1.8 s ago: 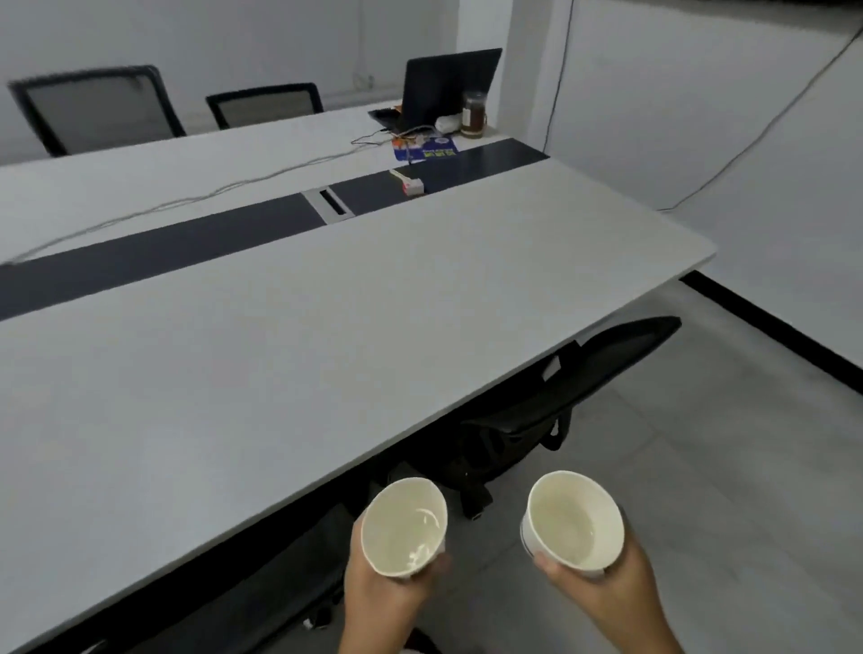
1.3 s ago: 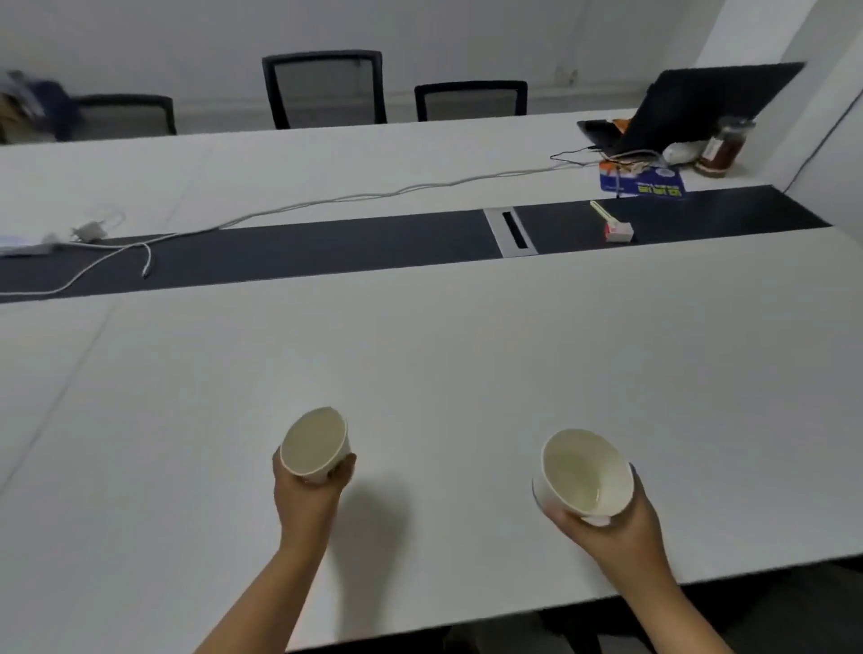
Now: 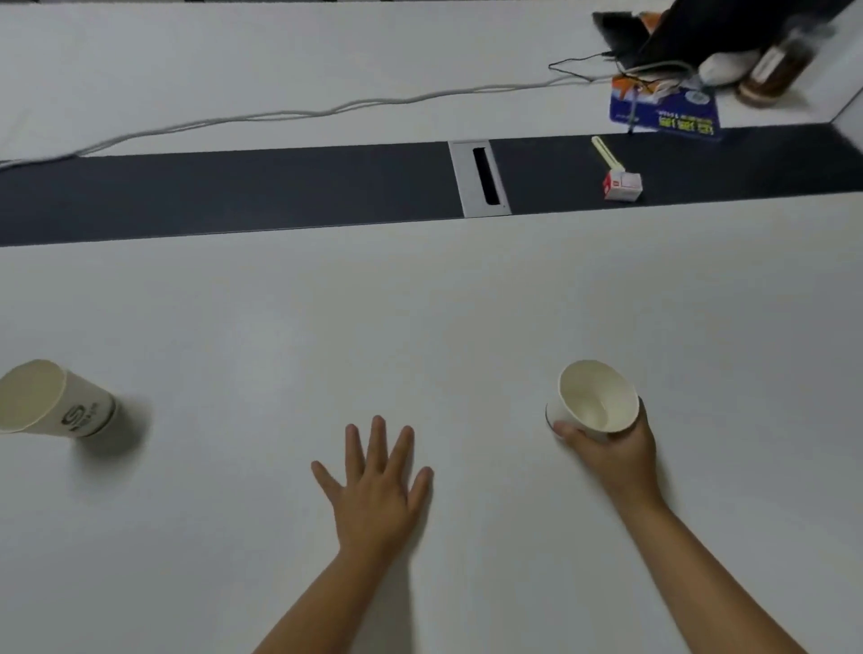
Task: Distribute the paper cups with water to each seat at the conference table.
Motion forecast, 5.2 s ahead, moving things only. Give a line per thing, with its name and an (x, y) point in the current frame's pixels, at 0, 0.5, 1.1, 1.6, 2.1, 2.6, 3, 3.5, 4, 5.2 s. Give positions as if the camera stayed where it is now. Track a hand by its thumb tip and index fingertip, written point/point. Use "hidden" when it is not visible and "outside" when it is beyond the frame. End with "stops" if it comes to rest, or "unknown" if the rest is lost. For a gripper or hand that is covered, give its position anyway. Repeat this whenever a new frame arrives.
white paper cup: (592, 401) (681, 342) (679, 343) hidden hidden hidden hidden hidden hidden hidden
left hand: (423, 466)/(402, 421) (428, 468)/(401, 423) (426, 461)/(404, 423) outside unknown
right hand: (553, 425)/(597, 388) (641, 354)/(688, 331) (640, 397)/(701, 380) (411, 648)/(407, 572) unknown

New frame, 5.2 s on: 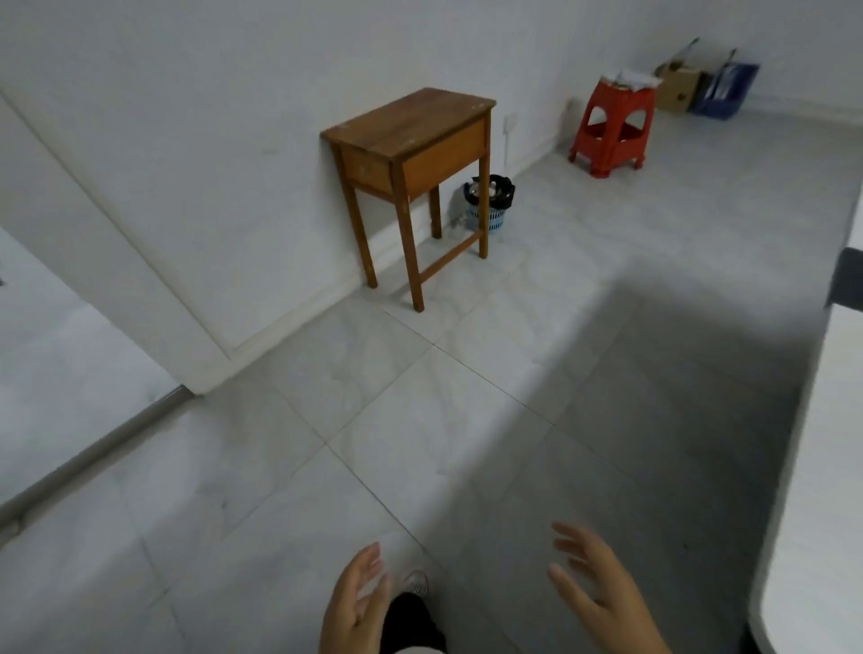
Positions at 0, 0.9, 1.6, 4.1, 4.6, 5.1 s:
white paper cup: hidden outside outside hidden hidden (844, 79)
left hand: (390, 581)/(390, 551) (570, 247)/(577, 236) (706, 160)/(717, 154) unknown
right hand: (547, 577)/(536, 524) (639, 260)/(655, 250) (757, 167)/(774, 152) unknown

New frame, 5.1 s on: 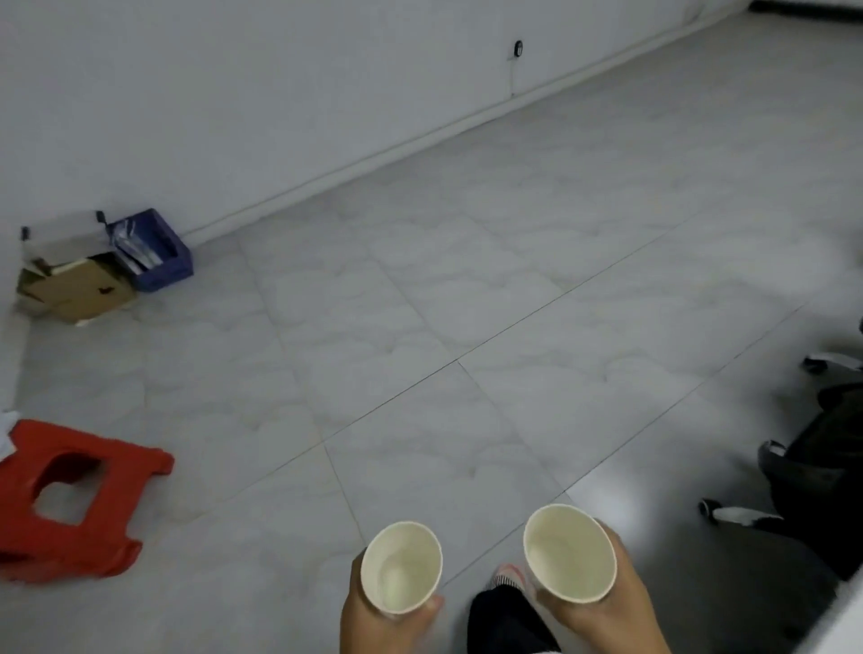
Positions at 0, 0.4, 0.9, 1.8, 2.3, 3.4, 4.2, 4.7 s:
white paper cup: (402, 569) (500, 290) (649, 177) outside outside outside outside outside
white paper cup: (568, 556) (641, 320) (739, 244) outside outside outside outside outside
left hand: (447, 602)/(397, 550) (499, 384)/(477, 343) (620, 280)/(625, 243) outside outside outside outside outside
right hand: (535, 608)/(562, 539) (592, 388)/(639, 344) (675, 297)/(742, 278) outside outside outside outside outside

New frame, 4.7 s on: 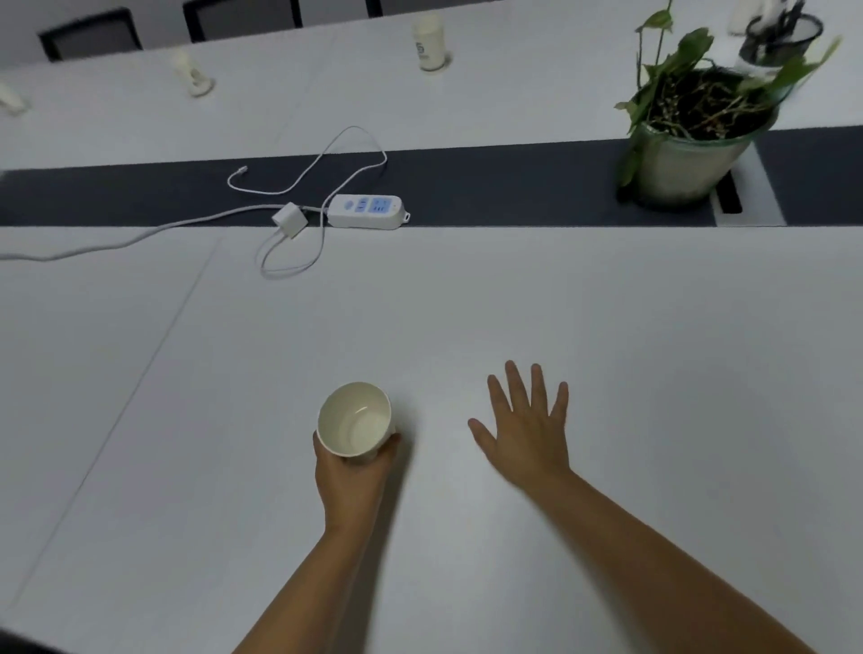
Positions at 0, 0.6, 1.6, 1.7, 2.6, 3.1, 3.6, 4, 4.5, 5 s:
white paper cup: (355, 421) (345, 342) stops
left hand: (398, 435)/(346, 412) (380, 357)/(331, 336) (382, 530)/(372, 497) (419, 616)/(424, 585) unknown
right hand: (472, 413)/(493, 367) (462, 416)/(485, 368) (509, 461)/(527, 423) (534, 526)/(552, 478) unknown

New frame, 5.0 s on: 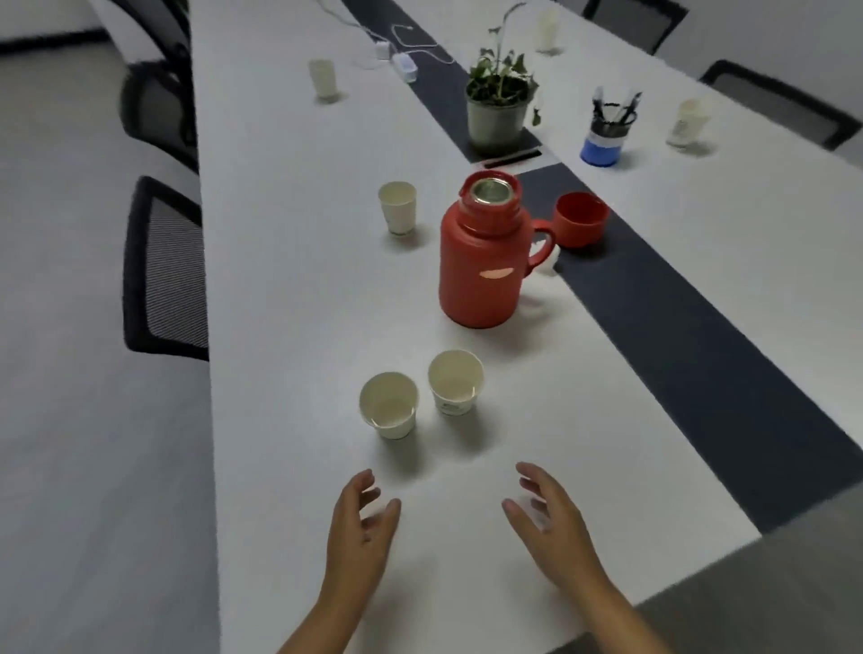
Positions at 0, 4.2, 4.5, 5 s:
white paper cup: (390, 405) outside outside (24, 4)
white paper cup: (456, 382) outside (15, 38) outside
left hand: (394, 501)/(378, 470) outside outside (42, 17)/(27, 4)
right hand: (501, 503)/(509, 466) outside (4, 59)/(8, 29) (64, 12)/outside

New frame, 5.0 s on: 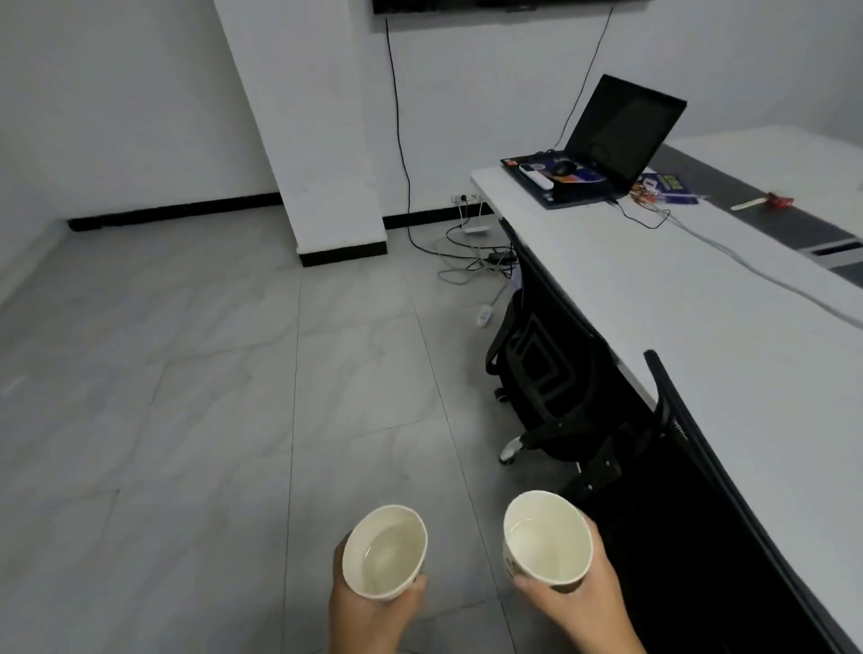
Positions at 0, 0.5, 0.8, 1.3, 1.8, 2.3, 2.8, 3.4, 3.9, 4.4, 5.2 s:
white paper cup: (386, 553) (439, 328) (504, 277) (629, 227) (692, 246) (692, 254) stops
white paper cup: (546, 541) (549, 333) (602, 279) (693, 248) (732, 285) (726, 284) outside outside outside outside outside
left hand: (424, 580)/(381, 526) (456, 348)/(438, 319) (514, 305)/(511, 270) (632, 252)/(631, 222) (694, 265)/(694, 240) (687, 271)/(681, 249) (736, 338)/(750, 325) (765, 337)/(743, 343) (767, 336)/(745, 344) (758, 346)/(751, 342) (583, 327)/(596, 320)
right hand: (517, 596)/(544, 515) (516, 356)/(565, 329) (567, 298)/(615, 276) (656, 260)/(710, 255) (696, 291)/(746, 297) (690, 294)/(740, 292) (839, 366)/outside outside outside outside (547, 346)/(565, 340)

